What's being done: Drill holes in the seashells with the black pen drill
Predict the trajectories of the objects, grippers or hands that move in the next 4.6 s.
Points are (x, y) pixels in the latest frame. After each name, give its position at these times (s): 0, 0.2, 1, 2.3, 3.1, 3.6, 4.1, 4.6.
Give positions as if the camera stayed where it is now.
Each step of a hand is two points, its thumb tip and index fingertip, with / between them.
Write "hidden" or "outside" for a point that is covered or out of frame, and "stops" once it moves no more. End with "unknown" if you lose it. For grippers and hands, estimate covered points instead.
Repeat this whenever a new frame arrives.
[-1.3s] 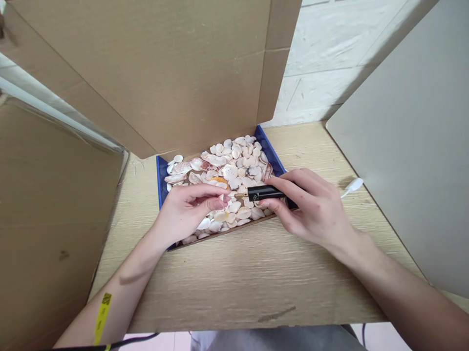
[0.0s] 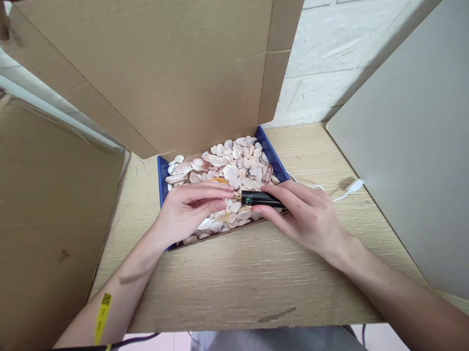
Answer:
black pen drill: (268, 199) (266, 202) (266, 202) (273, 193) (271, 193) (272, 193) (275, 189) (274, 194)
small white seashell: (226, 201) (224, 199) (224, 201) (216, 189) (217, 189) (217, 190) (222, 198) (221, 197)
left hand: (228, 203)/(235, 196) (231, 209)/(232, 193) (229, 212)/(237, 195) (215, 186)/(220, 181) (216, 182)/(225, 184) (216, 183)/(223, 182) (224, 192)/(229, 190) (225, 195)/(227, 189)
right hand: (258, 208)/(263, 190) (256, 212)/(261, 193) (256, 213)/(262, 196) (262, 202)/(268, 185) (260, 203)/(266, 186) (262, 202)/(266, 185) (268, 198)/(268, 179) (262, 202)/(266, 181)

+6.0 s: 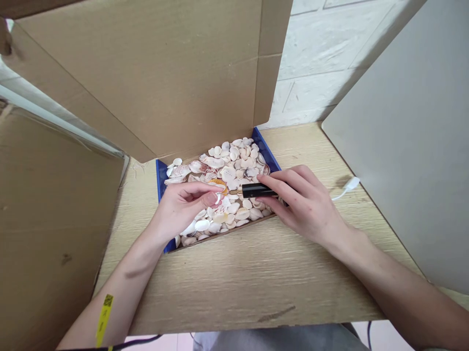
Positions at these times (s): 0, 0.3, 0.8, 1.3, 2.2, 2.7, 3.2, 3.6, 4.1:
right hand: (264, 197)/(259, 178) (267, 197)/(262, 178) (262, 199)/(263, 187) (261, 200)/(265, 185) (262, 200)/(265, 183) (260, 203)/(262, 179) (259, 202)/(268, 188) stops

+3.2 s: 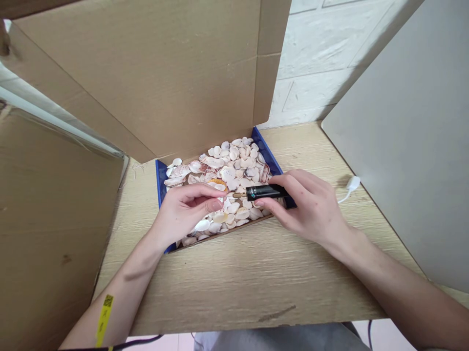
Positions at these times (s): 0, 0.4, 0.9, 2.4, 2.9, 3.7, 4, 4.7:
black pen drill: (273, 191) (271, 194) (272, 193) (270, 197) (270, 200) (269, 201) (270, 199) (262, 208)
right hand: (259, 202)/(268, 188) (258, 204)/(265, 190) (258, 201)/(266, 187) (258, 205)/(268, 195) (258, 205)/(268, 198) (254, 215)/(264, 196) (257, 210)/(263, 191) (245, 223)/(255, 204)

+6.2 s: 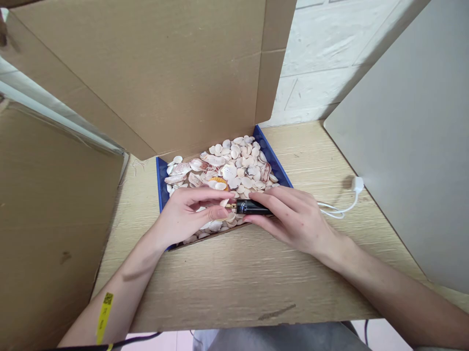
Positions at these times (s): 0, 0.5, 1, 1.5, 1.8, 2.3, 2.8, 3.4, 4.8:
black pen drill: (263, 208) (263, 205) (257, 202) (256, 199) (256, 199) (260, 198) (261, 199) (259, 199) (261, 206)
small white seashell: (224, 203) (225, 202) (221, 196) (220, 194) (220, 194) (222, 196) (224, 195) (222, 196) (225, 206)
left hand: (230, 211)/(236, 197) (229, 207)/(236, 197) (224, 200)/(230, 191) (223, 198)/(226, 189) (224, 199)/(228, 189) (226, 200)/(230, 191) (226, 199)/(231, 193) (227, 201)/(232, 190) (231, 211)/(231, 208)
right hand: (249, 220)/(251, 197) (252, 215)/(253, 193) (251, 216)/(250, 187) (252, 215)/(250, 185) (256, 209)/(250, 191) (262, 203)/(256, 190) (266, 203)/(259, 191) (259, 208)/(253, 194) (258, 214)/(254, 196)

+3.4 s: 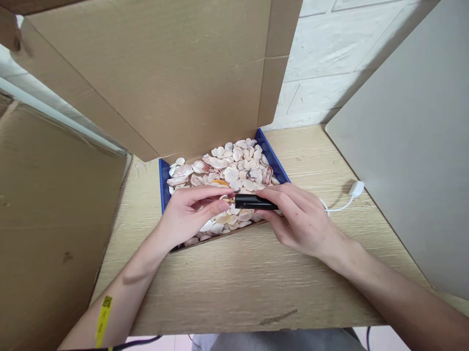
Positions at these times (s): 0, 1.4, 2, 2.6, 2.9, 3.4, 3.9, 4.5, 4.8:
black pen drill: (262, 202) (263, 208) (265, 212) (266, 206) (266, 212) (264, 210) (272, 199) stops
small white seashell: (224, 198) (227, 208) (227, 211) (227, 208) (224, 214) (226, 211) (214, 194) (210, 190) (216, 196)
left hand: (229, 203)/(235, 192) (233, 214)/(233, 210) (233, 210)/(237, 220) (232, 218)/(229, 206) (231, 223)/(225, 213) (234, 221)/(238, 206) (216, 190)/(229, 189) (210, 184)/(214, 186) (220, 189)/(219, 192)
right hand: (261, 210)/(256, 197) (260, 217)/(257, 199) (262, 218)/(258, 202) (263, 215)/(260, 198) (262, 220)/(261, 201) (261, 218)/(258, 200) (267, 206)/(266, 189) stops

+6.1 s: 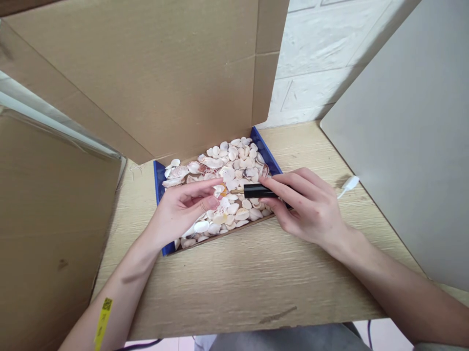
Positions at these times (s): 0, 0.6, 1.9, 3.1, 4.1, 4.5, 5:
small white seashell: (218, 191) (221, 201) (223, 202) (223, 206) (223, 204) (222, 202) (220, 201)
left hand: (222, 199)/(225, 183) (224, 206)/(228, 197) (224, 206)/(228, 197) (226, 209)/(230, 203) (225, 207)/(228, 201) (226, 208)/(227, 200) (226, 205)/(225, 198)
right hand: (267, 198)/(260, 182) (266, 198)/(261, 178) (263, 202)/(260, 182) (259, 204)/(261, 183) (261, 209)/(260, 184) (262, 204)/(264, 188) (257, 209)/(264, 194)

